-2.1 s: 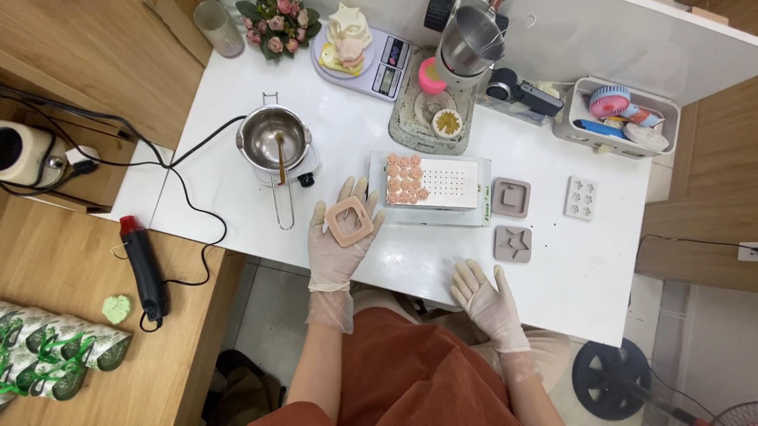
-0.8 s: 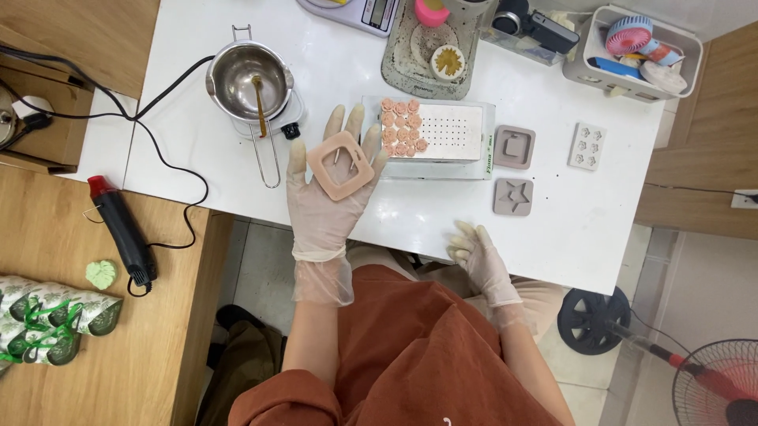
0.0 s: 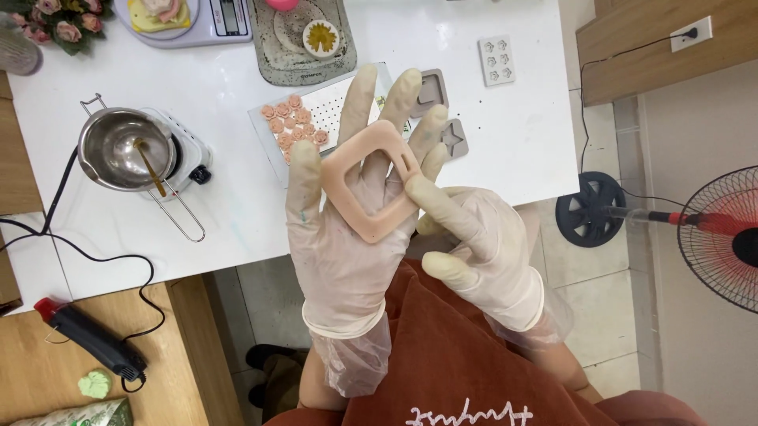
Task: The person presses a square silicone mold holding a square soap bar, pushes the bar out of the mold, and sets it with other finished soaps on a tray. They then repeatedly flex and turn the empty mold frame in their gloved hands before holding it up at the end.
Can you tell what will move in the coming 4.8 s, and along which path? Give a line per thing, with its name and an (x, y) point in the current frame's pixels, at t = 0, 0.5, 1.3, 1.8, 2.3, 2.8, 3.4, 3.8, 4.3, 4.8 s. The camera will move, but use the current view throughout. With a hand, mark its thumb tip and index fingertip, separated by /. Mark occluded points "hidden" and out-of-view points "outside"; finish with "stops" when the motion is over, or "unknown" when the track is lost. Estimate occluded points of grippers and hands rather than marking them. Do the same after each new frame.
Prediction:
peach square frame with a slot: (372, 181) (380, 168) (376, 164) (391, 174) (426, 185) (436, 188) (436, 190) (437, 192) (433, 187) (418, 182)
left hand: (288, 149)/(367, 80) (297, 139)/(367, 69) (294, 140)/(351, 63) (294, 137)/(377, 70) (359, 134)/(436, 85) (357, 135)/(448, 84) (378, 142)/(468, 96) (390, 135)/(470, 114) (400, 159)/(398, 119) (392, 173)/(393, 150)
right hand: (421, 265)/(420, 181) (402, 270)/(414, 176) (403, 280)/(410, 181) (427, 264)/(445, 164) (424, 255)/(440, 161) (420, 225)/(462, 134) (377, 251)/(407, 162) (408, 285)/(420, 222) (450, 210)/(450, 173) (447, 159)/(425, 153)

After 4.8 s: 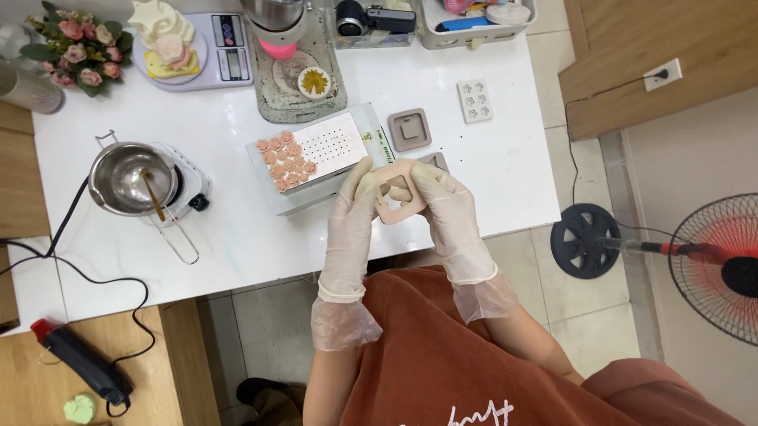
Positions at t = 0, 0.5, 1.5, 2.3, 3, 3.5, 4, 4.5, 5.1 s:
peach square frame with a slot: (397, 192) (381, 197) (409, 187) (391, 227) (407, 230) (405, 222) (410, 217) (413, 220) (399, 221)
left hand: (372, 184)/(374, 164) (358, 179)/(368, 184) (381, 166)/(394, 167) (356, 211)/(381, 217) (372, 210)/(395, 217) (371, 202)/(396, 214) (378, 205)/(397, 203) (379, 208)/(401, 212) (358, 215)/(387, 212)
right hand: (421, 168)/(402, 165) (400, 152)/(373, 168) (418, 145)/(411, 167) (404, 186)/(387, 179) (417, 182)/(408, 207) (410, 173)/(404, 202) (416, 169)/(401, 179) (420, 175)/(403, 177) (409, 176)/(392, 174)

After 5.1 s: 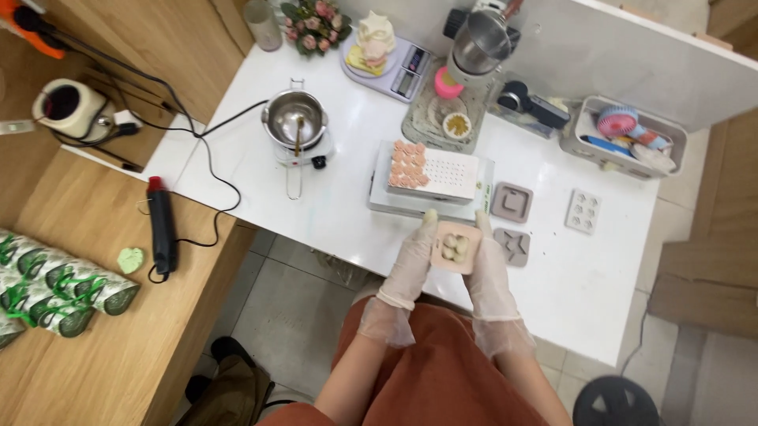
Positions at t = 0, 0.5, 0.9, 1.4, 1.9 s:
peach square frame with a slot: (455, 247) (434, 221) (441, 217) (456, 237) (475, 240)
left hand: (431, 217)/(452, 231) (397, 202)/(426, 209) (412, 201)/(435, 200) (439, 215)/(449, 218) (455, 216)/(464, 218)
right hand: (484, 218)/(468, 211) (468, 210)/(439, 212) (475, 220)/(444, 214) (483, 231)/(469, 228) (497, 235)/(482, 241)

